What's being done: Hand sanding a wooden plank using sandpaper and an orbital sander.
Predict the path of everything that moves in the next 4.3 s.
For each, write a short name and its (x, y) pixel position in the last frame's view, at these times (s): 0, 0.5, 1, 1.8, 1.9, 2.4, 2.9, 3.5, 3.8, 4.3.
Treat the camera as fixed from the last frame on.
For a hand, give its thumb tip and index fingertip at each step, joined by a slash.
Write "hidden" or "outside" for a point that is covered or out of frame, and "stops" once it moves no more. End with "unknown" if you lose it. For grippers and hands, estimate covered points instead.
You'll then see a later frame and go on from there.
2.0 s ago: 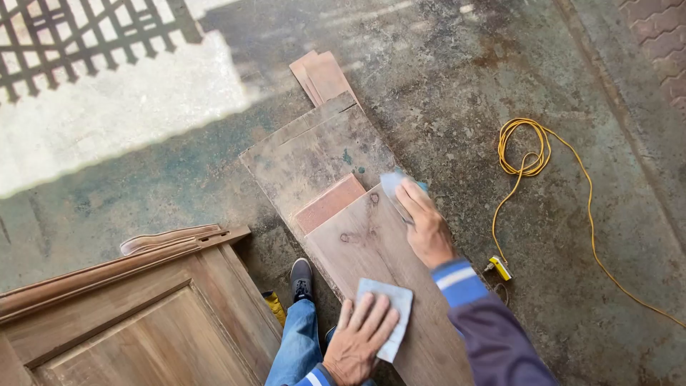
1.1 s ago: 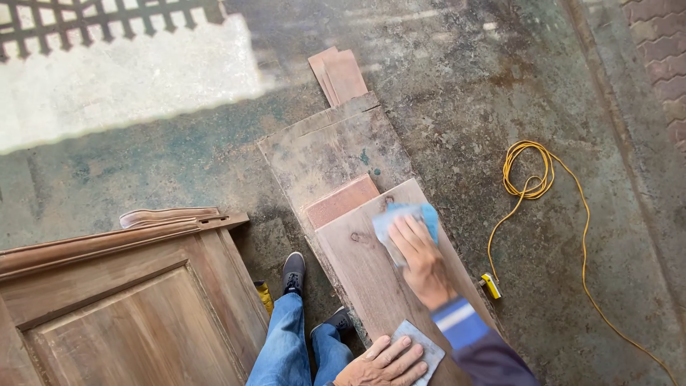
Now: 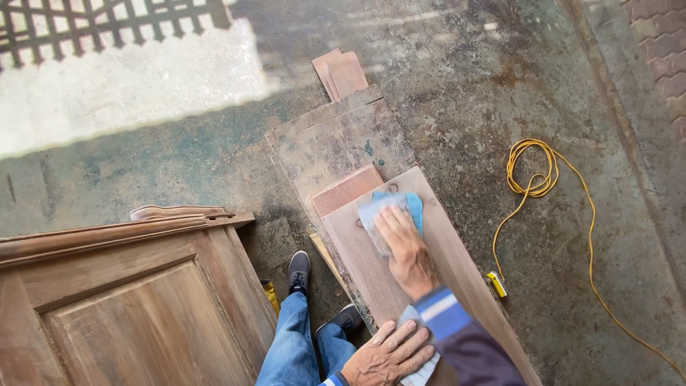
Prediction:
pale blue square sandpaper sheet: (416, 347) (342, 286) (393, 299) (401, 333) (413, 332) (422, 341) (419, 338) (425, 341) (426, 345) (428, 347)
folded grey and blue sandpaper: (390, 220) (446, 256) (444, 287) (390, 199) (384, 192) (399, 222) (391, 205) (412, 266) (393, 210) (407, 243)
left hand: (407, 370)/(430, 349) (314, 278)/(341, 268) (375, 274)/(395, 280) (403, 354)/(417, 327) (423, 366)/(433, 347) (413, 370)/(436, 359) (412, 372)/(435, 360) (411, 373)/(436, 360) (414, 372)/(439, 360) (426, 373)/(442, 356)
right hand: (393, 236)/(378, 216) (466, 254)/(457, 243) (438, 293)/(425, 277) (385, 209)/(386, 192) (381, 205)/(380, 184) (390, 233)/(394, 215) (386, 220)/(386, 199) (407, 273)/(406, 253) (393, 225)/(388, 203) (406, 252)/(403, 236)

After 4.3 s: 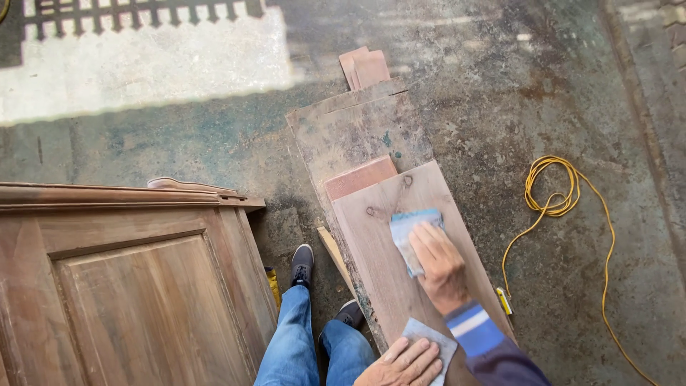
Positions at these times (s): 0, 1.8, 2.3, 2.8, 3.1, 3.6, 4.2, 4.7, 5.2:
pale blue square sandpaper sheet: (427, 352) hidden hidden (431, 357) (422, 354) (389, 177) (440, 229) (421, 173) (356, 132)
folded grey and blue sandpaper: (416, 239) (342, 241) (398, 213) (402, 188) (396, 185) (468, 338) (485, 361) (499, 379) (420, 249)
right hand: (414, 249)/(412, 231) (335, 251)/(335, 235) (393, 221)/(394, 204) (399, 208)/(397, 188) (390, 200)/(392, 184) (464, 360)/(466, 334) unknown

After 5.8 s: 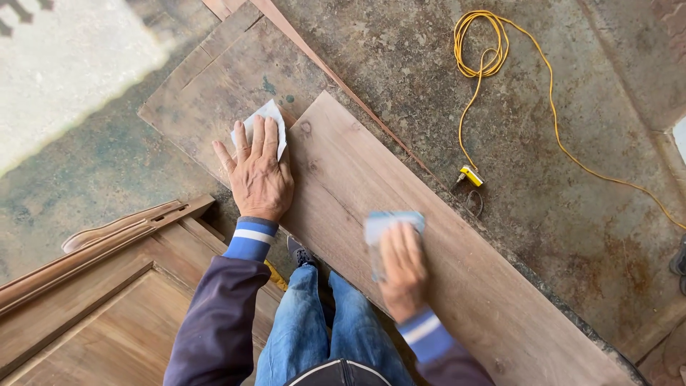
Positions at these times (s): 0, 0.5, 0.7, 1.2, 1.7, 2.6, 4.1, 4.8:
pale blue square sandpaper sheet: (260, 131) (266, 127) (267, 128) (271, 123) (291, 146) (345, 209) (353, 208) (366, 203)
folded grey and blue sandpaper: (391, 238) (466, 293) (367, 219) (449, 270) (556, 384) (456, 302) (451, 319) (497, 349)
left hand: (283, 155)/(270, 119) (283, 153)/(271, 115) (282, 147)/(270, 116) (285, 140)/(273, 112) (314, 174)/(306, 139) (368, 230)/(358, 199) (374, 228)/(368, 200) (380, 227)/(382, 197)
right hand: (385, 249)/(390, 230) (447, 312)/(451, 287) (367, 239)/(373, 215) (433, 287)/(446, 268) (527, 384)/(545, 368) (443, 308)/(453, 293) (443, 332)/(448, 315) (487, 357)/(496, 344)

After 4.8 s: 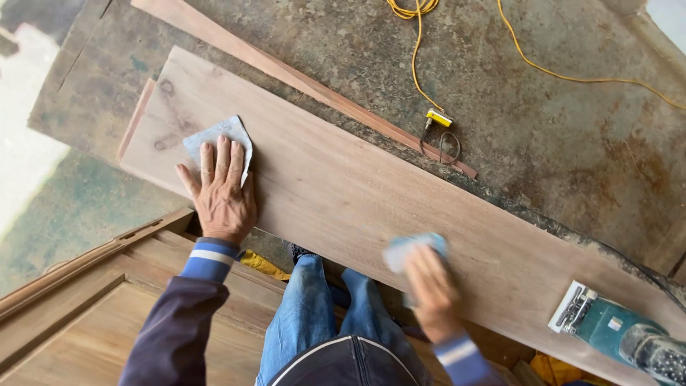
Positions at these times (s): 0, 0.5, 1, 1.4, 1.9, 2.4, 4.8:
pale blue square sandpaper sheet: (220, 150) (233, 135) (229, 135) (226, 146) (436, 244) (181, 179) hidden
folded grey and blue sandpaper: (414, 261) (333, 216) (364, 252) (444, 267) (514, 262) (454, 273) hidden
left hand: (249, 172)/(236, 140) (257, 169)/(247, 136) (254, 169)/(244, 135) (249, 178)/(239, 146) (400, 265)/(441, 243) (192, 215)/(196, 196) unknown
right hand: (409, 273)/(408, 255) (335, 233)/(336, 217) (369, 266)/(371, 246) (434, 291)/(440, 264) (500, 282)/(520, 259) (458, 284)/(456, 270) unknown

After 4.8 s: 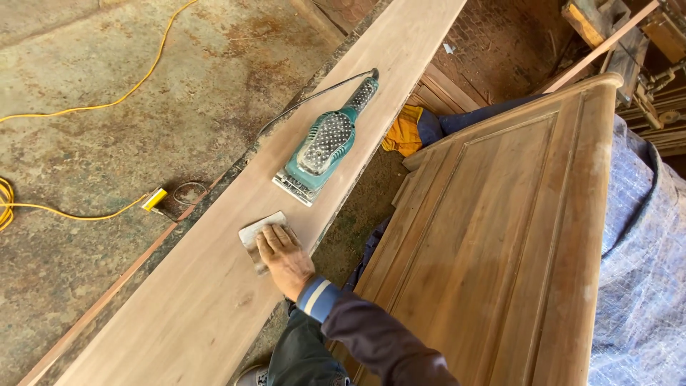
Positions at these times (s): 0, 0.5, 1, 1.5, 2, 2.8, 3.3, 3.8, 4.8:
folded grey and blue sandpaper: hidden (206, 282) (234, 313) (163, 366) (150, 379) (278, 182) (265, 191) (255, 242) (279, 217)

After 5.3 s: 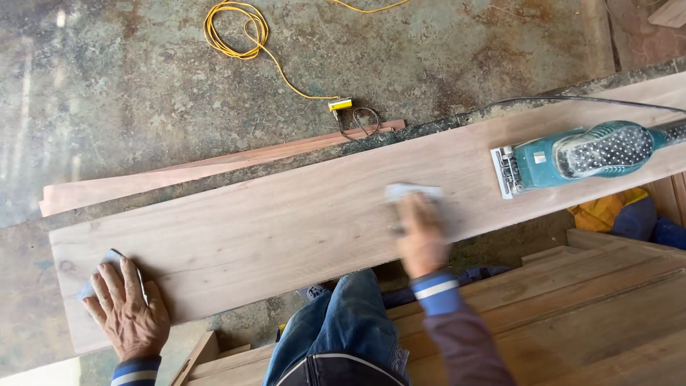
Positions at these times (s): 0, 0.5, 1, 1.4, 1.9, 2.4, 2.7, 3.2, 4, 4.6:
pale blue square sandpaper sheet: (110, 279) (109, 285) (103, 302) (101, 315) (222, 293) (8, 307) outside outside outside (56, 230)
folded grey and blue sandpaper: (412, 204) (383, 217) (370, 236) (300, 286) (399, 196) (337, 203) (216, 243) (344, 234) (255, 285) (245, 262)
left hand: (152, 284)/(124, 260) (155, 291)/(126, 267) (144, 291)/(105, 280) (139, 296)/(98, 290) (245, 307)/(216, 267) (44, 321)/(15, 294) outside outside outside (62, 241)/(66, 205)
right hand: (399, 226)/(404, 201) (379, 241)/(380, 216) (374, 254)/(363, 240) (305, 291)/(297, 278) (397, 222)/(387, 200) (336, 229)/(325, 206) (220, 270)/(201, 244) (330, 248)/(330, 228) (258, 298)/(256, 278) (235, 288)/(231, 267)

